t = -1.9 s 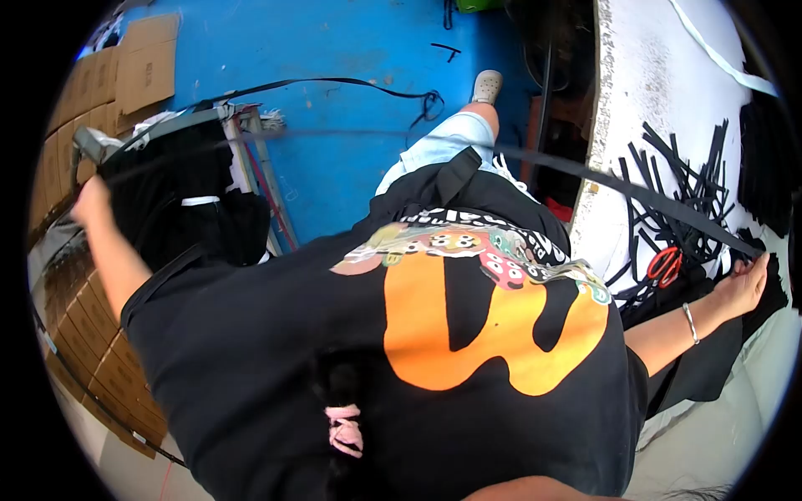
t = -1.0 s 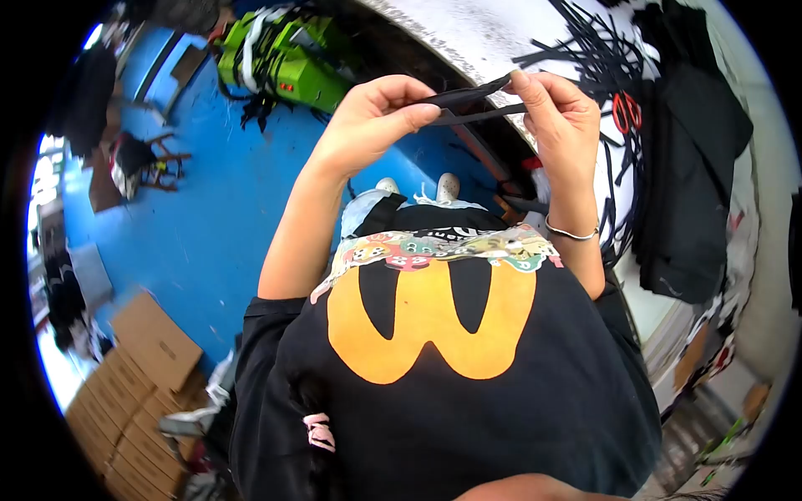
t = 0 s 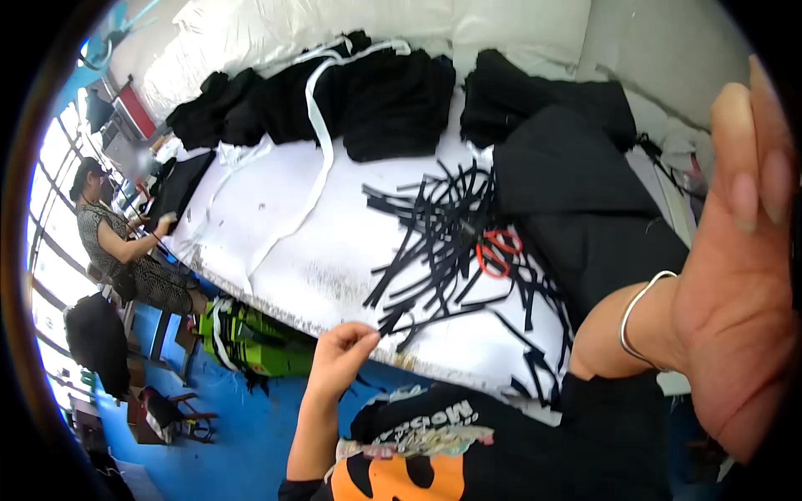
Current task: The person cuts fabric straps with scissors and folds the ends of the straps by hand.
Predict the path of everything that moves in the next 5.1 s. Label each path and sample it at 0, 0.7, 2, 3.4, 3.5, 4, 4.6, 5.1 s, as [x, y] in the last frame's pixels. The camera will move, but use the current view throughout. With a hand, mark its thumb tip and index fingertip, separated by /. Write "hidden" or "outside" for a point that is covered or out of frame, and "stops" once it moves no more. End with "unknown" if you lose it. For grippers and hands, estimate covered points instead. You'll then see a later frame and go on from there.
red-handled scissors: [489, 248] [478, 249] [485, 247] [532, 331] [525, 329] [385, 317] [335, 357] [333, 372]
long black fabric strap: [391, 326] [337, 304] [327, 306] [355, 292] [358, 295] [333, 279] [279, 342] [273, 362]
left hand: [373, 335]/[374, 337] [327, 321]/[332, 320] [320, 316]/[327, 315] [346, 240]/[356, 235] [353, 240]/[359, 235] [326, 287]/[327, 285] [274, 350]/[276, 347] [269, 369]/[271, 365]
right hand: [708, 290]/[765, 215] [482, 239]/[480, 227] [495, 259]/[498, 243] [543, 312]/[516, 347] [538, 320]/[508, 348] [380, 329]/[380, 342] [313, 380]/[342, 384] [312, 402]/[344, 397]

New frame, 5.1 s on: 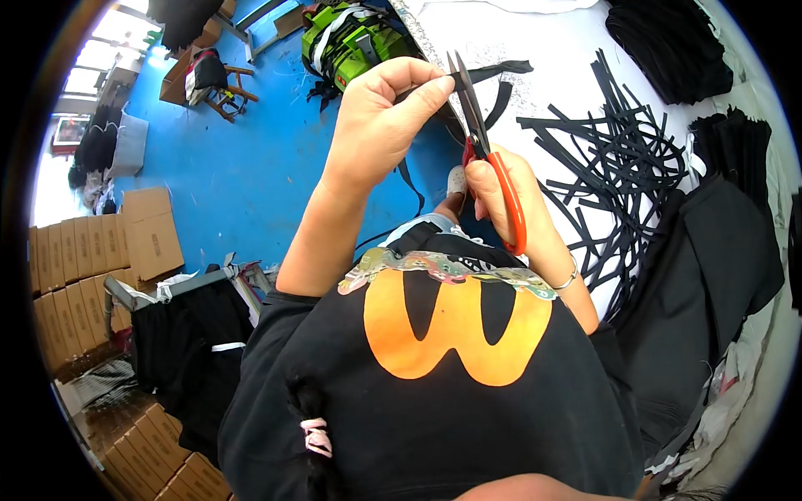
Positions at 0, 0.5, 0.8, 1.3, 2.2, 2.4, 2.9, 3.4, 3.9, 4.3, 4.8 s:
red-handled scissors: [484, 153] [550, 153] [586, 155] [605, 156] stops
long black fabric strap: [460, 80] [447, 71] [489, 83] [440, 110] [376, 66] [407, 74] [482, 125] [423, 161] [485, 157] [428, 145] [423, 89]
short black fabric strip: hidden hidden [541, 193] [541, 193] [541, 193] [541, 193] [541, 193] [541, 193] [541, 193] [541, 193] [566, 203]
left hand: [447, 82]/[449, 81] [432, 72]/[444, 63] [476, 83]/[477, 71] [302, 138]/[295, 143] [358, 74]/[390, 75] [354, 72]/[360, 92] [352, 84]/[356, 91] [410, 136]/[403, 166] [448, 160]/[454, 176] [410, 144]/[417, 154] [410, 96]/[437, 73]
right hand: [458, 164]/[480, 190] [531, 147]/[550, 176] [582, 157]/[603, 159] [678, 140]/[678, 139] [363, 50]/[376, 64] [492, 53]/[499, 65] [689, 244]/[677, 244] [392, 188]/[399, 183] [490, 188]/[531, 184] [445, 158]/[442, 151] [531, 172]/[537, 168]

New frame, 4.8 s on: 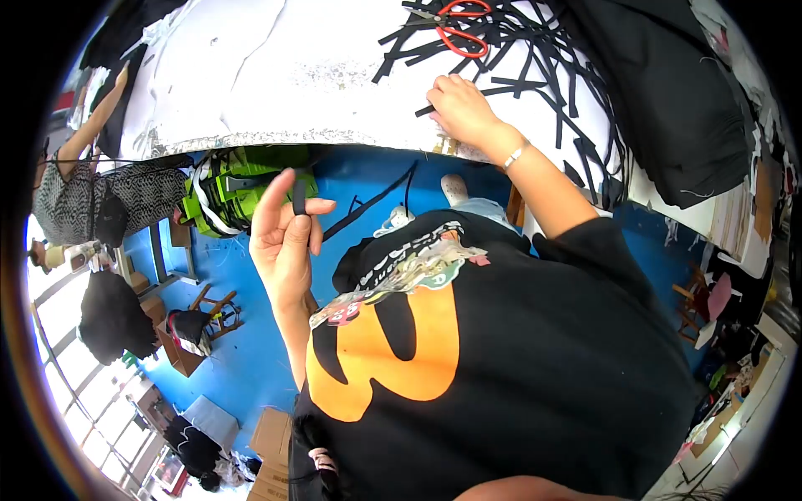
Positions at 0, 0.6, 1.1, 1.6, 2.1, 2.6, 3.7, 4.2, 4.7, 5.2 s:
long black fabric strap: [301, 198] [256, 132] [281, 93] [266, 91] [270, 104] [341, 95] [333, 80] [395, 124] [406, 118] [430, 142]
short black fabric strip: [482, 94] [393, 45] [289, 164] [274, 170] [256, 114] [336, 77] [341, 58] [412, 108] [437, 112] [519, 216]
left hand: [302, 215]/[291, 174] [260, 152]/[266, 136] [273, 119]/[273, 109] [255, 116]/[261, 114] [257, 130]/[279, 124] [336, 147]/[367, 166] [279, 198]/[280, 185] [286, 250]/[292, 245] [225, 216]/[222, 206] [236, 108]/[290, 54]
right hand: [434, 108]/[433, 100] outside [297, 101]/[284, 84] [291, 109]/[273, 95] [288, 122]/[283, 122] outside unknown

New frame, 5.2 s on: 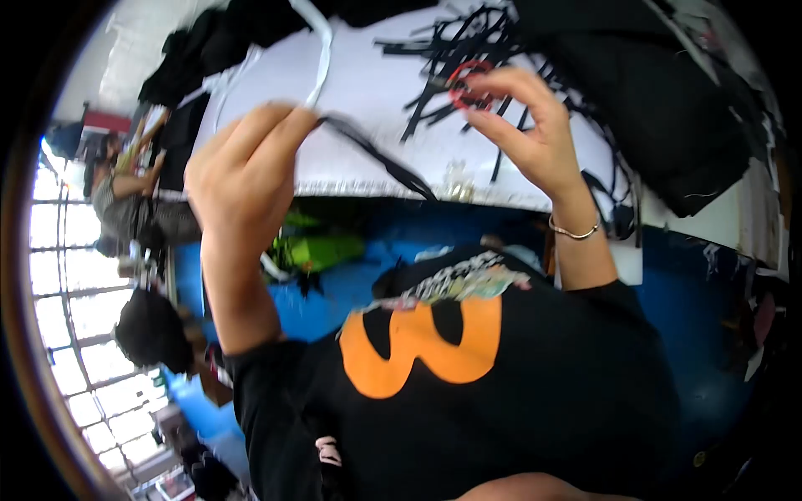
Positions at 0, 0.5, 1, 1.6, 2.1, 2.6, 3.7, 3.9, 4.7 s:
long black fabric strap: [370, 150] [374, 218] [349, 185] [328, 203] [342, 182] [356, 202] [360, 207] [366, 204] [351, 187]
short black fabric strip: [386, 163] [367, 163] [350, 163] [341, 174] [347, 173] [361, 205] [366, 212] [373, 211] [355, 192]
left hand: [284, 135]/[303, 114] [338, 168]/[347, 143] [311, 170]/[364, 179] [278, 178]/[344, 197] [322, 190]/[337, 193] [334, 190]/[347, 190] [353, 202]/[348, 185] [361, 197]/[356, 175] [344, 178]/[347, 171]
right hand: [476, 120]/[482, 95] [374, 150]/[371, 141] [374, 155]/[362, 150] [365, 156]/[353, 152] [368, 159]/[358, 154] [370, 193]/[353, 180] [368, 191]/[359, 188] [372, 188]/[362, 184] [367, 174]/[343, 168]

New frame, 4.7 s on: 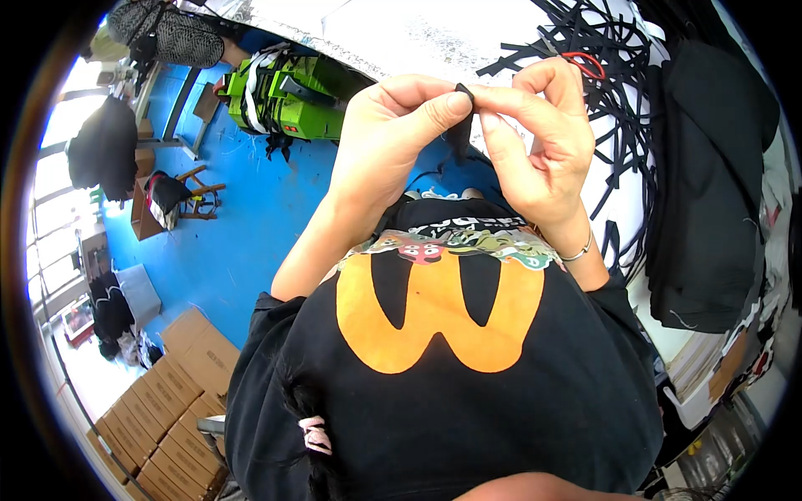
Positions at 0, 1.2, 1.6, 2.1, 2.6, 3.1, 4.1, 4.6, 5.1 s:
red-handled scissors: [574, 63] [574, 63] [574, 63] [574, 63] [574, 63] [574, 63] [574, 63] [551, 64] [549, 54]
long black fabric strap: [461, 119] [525, 106] [471, 54] [477, 53] [455, 57] [485, 57] [564, 74] [549, 96] [543, 99]
short black fabric strip: [462, 128] [530, 97] [483, 34] [493, 35] [469, 44] [496, 49] [540, 86] [561, 106] [556, 111]
left hand: [460, 102]/[463, 93] [520, 133]/[525, 136] [430, 146]/[446, 152] [401, 165]/[412, 165] [373, 183]/[375, 173] [381, 148]/[384, 147] [555, 90]/[559, 86] [532, 95]/[535, 90] [525, 100]/[530, 95]
right hand: [493, 119]/[478, 94] [555, 78]/[556, 79] unknown

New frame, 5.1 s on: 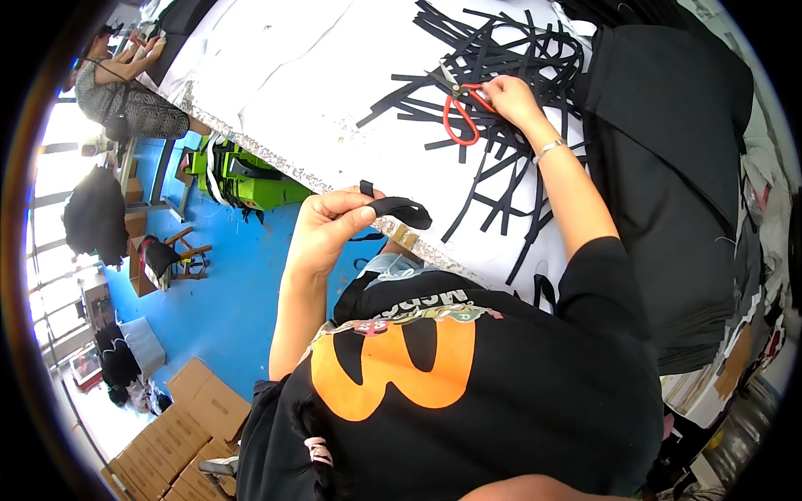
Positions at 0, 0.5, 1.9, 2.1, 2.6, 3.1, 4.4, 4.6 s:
red-handled scissors: [461, 103] [480, 87] [479, 241] [479, 239] [480, 242] [477, 239] [558, 154] [558, 154]
long black fabric strap: [396, 207] [397, 193] [418, 204] [420, 206] [422, 208] [434, 221] [408, 162] [367, 172]
short black fabric strip: [415, 215] [415, 201] [430, 221] [431, 222] [433, 224] [442, 232] [467, 175] [419, 179]
left hand: [373, 217]/[380, 207] [373, 198]/[380, 188] [402, 205]/[403, 193] [406, 210]/[407, 198] [406, 211]/[408, 199] [419, 228]/[422, 219] [350, 175]/[348, 168] [335, 176]/[333, 170]
right hand: [482, 88]/[484, 90] [487, 85]/[494, 84] [513, 247]/[487, 279] [512, 247]/[480, 277] [514, 250]/[481, 278] [508, 241]/[476, 275] [583, 115]/[582, 111] [540, 121]/[544, 94]

